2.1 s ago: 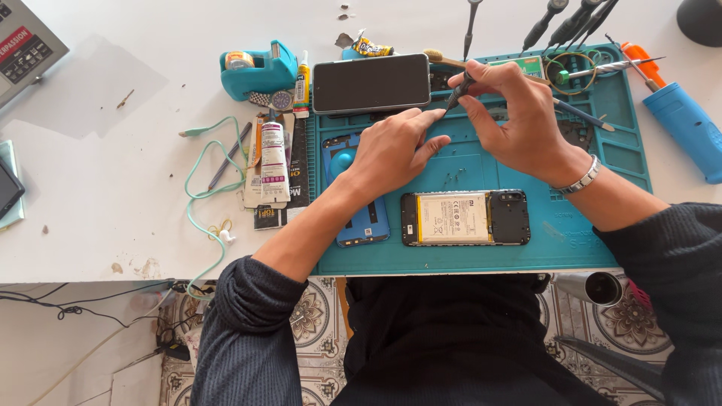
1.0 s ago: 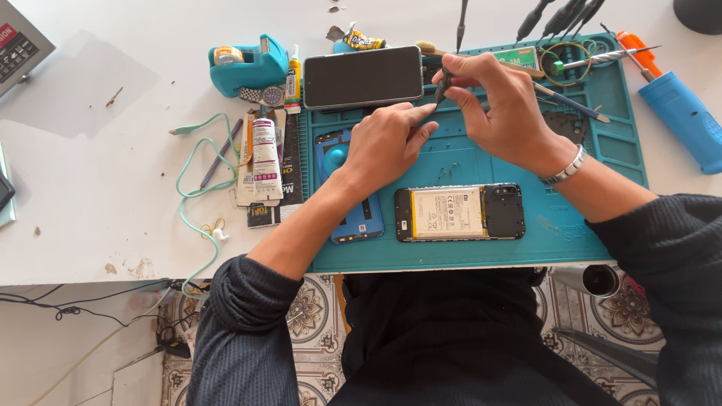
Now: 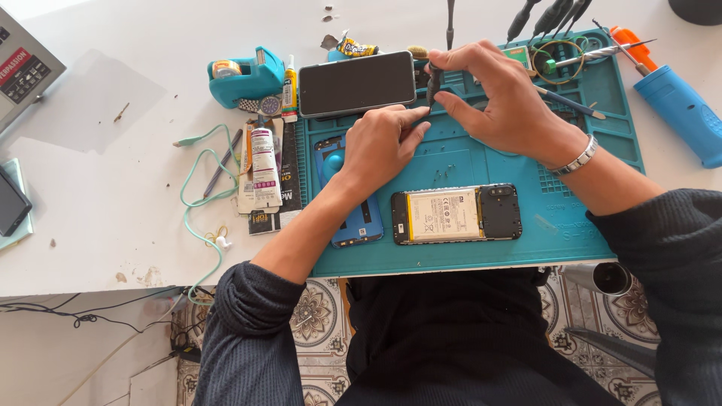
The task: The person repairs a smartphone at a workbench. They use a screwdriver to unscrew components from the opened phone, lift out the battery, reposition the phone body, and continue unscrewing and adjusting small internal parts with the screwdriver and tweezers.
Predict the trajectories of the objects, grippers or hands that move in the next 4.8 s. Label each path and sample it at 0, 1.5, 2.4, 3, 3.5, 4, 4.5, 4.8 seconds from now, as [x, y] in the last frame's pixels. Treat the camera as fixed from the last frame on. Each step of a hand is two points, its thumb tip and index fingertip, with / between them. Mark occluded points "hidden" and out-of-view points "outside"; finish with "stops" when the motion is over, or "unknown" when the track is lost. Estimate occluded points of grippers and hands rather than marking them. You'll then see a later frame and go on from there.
right hand: [437, 96]/[438, 66] [435, 99]/[433, 65] [432, 94]/[436, 67] [431, 89]/[433, 62] [425, 94]/[427, 58] [420, 90]/[424, 56] [420, 91]/[424, 49] [428, 94]/[426, 57]

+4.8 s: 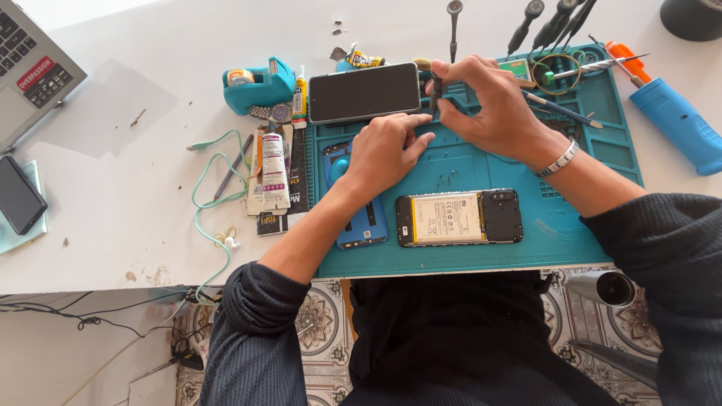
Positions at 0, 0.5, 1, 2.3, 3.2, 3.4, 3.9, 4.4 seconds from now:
right hand: [432, 100]/[430, 67] [424, 99]/[430, 72] [439, 110]/[435, 72] [428, 99]/[430, 66] [424, 109]/[435, 71] [422, 114]/[432, 74] [433, 109]/[435, 71] [430, 103]/[440, 66]

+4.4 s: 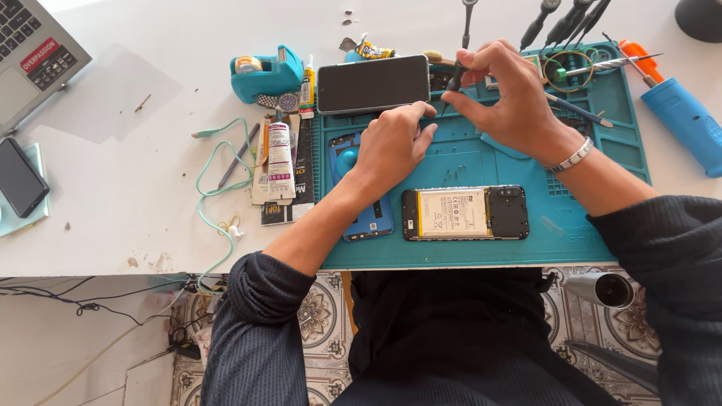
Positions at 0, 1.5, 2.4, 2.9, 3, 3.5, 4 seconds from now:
left hand: [433, 127]/[433, 113] [437, 135]/[435, 108] [437, 136]/[436, 108] [440, 134]/[437, 100] [443, 132]/[436, 90] [437, 128]/[446, 70] [425, 117]/[431, 101]
right hand: [441, 95]/[454, 57] [447, 99]/[453, 62] [442, 96]/[450, 71] [445, 97]/[451, 63] [445, 97]/[448, 62] [447, 89]/[451, 54] [440, 87]/[458, 53]

